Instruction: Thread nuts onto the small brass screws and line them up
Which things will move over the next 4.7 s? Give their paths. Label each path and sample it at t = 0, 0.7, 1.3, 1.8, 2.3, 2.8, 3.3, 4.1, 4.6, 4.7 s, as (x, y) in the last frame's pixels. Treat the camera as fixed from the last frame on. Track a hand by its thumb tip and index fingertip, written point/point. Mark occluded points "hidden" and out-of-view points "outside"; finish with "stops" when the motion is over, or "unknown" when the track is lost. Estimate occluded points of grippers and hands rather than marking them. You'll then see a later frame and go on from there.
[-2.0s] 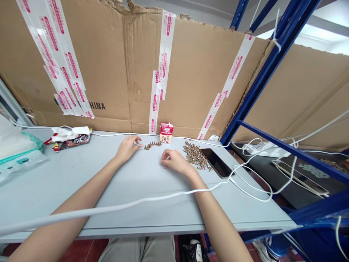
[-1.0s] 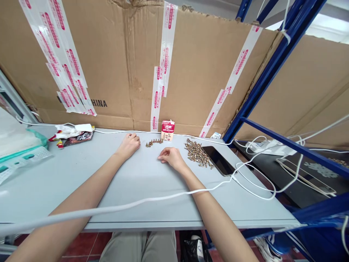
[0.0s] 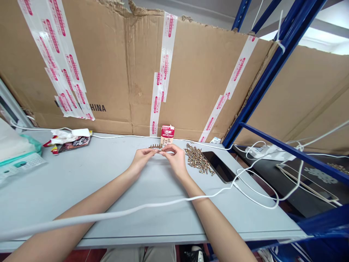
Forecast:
small brass screw: (158, 151) (160, 151) (161, 150) (162, 151) (161, 153) (160, 154) (160, 155) (149, 146) (147, 151) (147, 151)
left hand: (159, 150)/(160, 152) (160, 151)/(158, 150) (160, 151)/(159, 151) (161, 153)/(161, 150) (161, 157)/(160, 152) (161, 158)/(160, 157) (161, 158)/(160, 157) (151, 150)/(149, 147) (136, 149)/(138, 148) (137, 149)/(138, 148)
right hand: (160, 152)/(163, 151) (160, 152)/(161, 151) (162, 152)/(160, 155) (163, 152)/(162, 158) (162, 153)/(160, 159) (162, 154)/(161, 159) (161, 154)/(160, 160) (173, 149)/(174, 153) (177, 150)/(179, 152) (169, 153)/(169, 154)

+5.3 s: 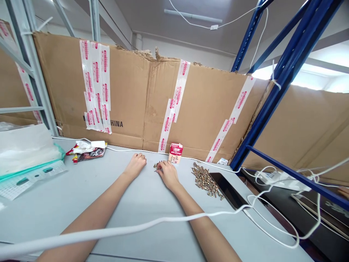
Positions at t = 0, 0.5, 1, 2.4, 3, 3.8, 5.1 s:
small brass screw: (157, 169) (168, 167) stops
small silvery nut: hidden (163, 162) (167, 166) (169, 166) (169, 167) (169, 164) (167, 167)
left hand: (146, 161)/(145, 164) (165, 163)/(164, 165) (168, 165)/(169, 167) (170, 166)/(170, 168) (169, 167)/(168, 166) (168, 165)/(169, 164) (168, 167)/(168, 167)
right hand: (157, 170)/(157, 168) (169, 168)/(169, 167) (170, 165)/(170, 163) (171, 167)/(170, 167) (171, 166)/(170, 175) stops

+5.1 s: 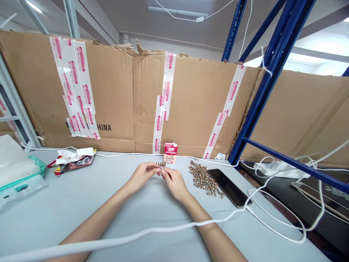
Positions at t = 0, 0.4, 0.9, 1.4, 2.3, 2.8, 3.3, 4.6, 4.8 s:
small brass screw: (161, 169) (163, 169) (149, 169) (149, 169) hidden hidden hidden hidden hidden
small silvery nut: hidden hidden hidden hidden hidden (133, 165) (134, 166) (157, 169) (159, 170)
left hand: (161, 170)/(162, 170) (161, 172)/(162, 171) (143, 162)/(143, 159) (137, 166)/(139, 160) (161, 173)/(163, 174) (135, 166)/(136, 163) (135, 166)/(134, 168) (158, 168)/(160, 169) (161, 169)/(160, 169)
right hand: (163, 170)/(163, 180) (163, 170)/(165, 180) (184, 160)/(184, 165) (187, 165)/(191, 169) (160, 177)/(158, 178) (168, 170)/(165, 174) (168, 171)/(166, 166) (160, 171)/(161, 172) (162, 170)/(162, 170)

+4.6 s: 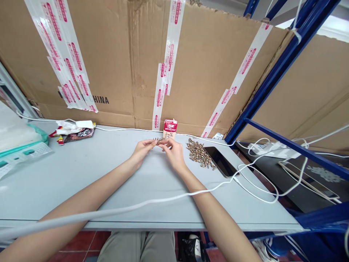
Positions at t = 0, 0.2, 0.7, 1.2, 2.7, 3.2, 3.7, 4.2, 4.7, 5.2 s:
small brass screw: (159, 143) (160, 144) (162, 145) (162, 144) (162, 145) (162, 145) (151, 143) (151, 143) hidden hidden
small brass screw: hidden hidden hidden hidden hidden hidden hidden (170, 149) (160, 149) (163, 148)
left hand: (158, 141)/(159, 142) (160, 142)/(160, 142) (162, 146)/(162, 145) (163, 146)/(161, 145) (163, 150)/(161, 147) (162, 147)/(161, 147) (147, 144)/(150, 139) (150, 145)/(152, 144) (159, 147)/(161, 148) (137, 141)/(138, 142)
right hand: (160, 144)/(160, 145) (162, 143)/(161, 143) (163, 143)/(162, 149) (163, 142)/(161, 148) (163, 144)/(161, 149) (163, 144)/(161, 149) (197, 142)/(200, 146) (171, 149)/(174, 152) (159, 150)/(159, 153) (163, 150)/(163, 147)

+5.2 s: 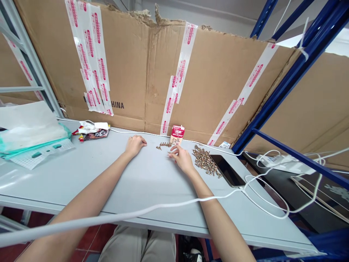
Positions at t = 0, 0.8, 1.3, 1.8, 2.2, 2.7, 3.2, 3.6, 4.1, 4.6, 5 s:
small silvery nut: (146, 144) (167, 148) (167, 148) (168, 148) (167, 148) (166, 147) (168, 148) (169, 149) stops
left hand: (146, 144)/(146, 144) (168, 149)/(166, 147) (168, 148)/(166, 146) (169, 148)/(166, 146) (168, 147)/(165, 145) (168, 146)/(166, 146) (169, 148)/(168, 145) (169, 148)/(168, 149) (169, 150)/(168, 151) (169, 149)/(169, 152) (170, 154)/(168, 152)
right hand: (170, 154)/(170, 151) (169, 151)/(170, 152) stops

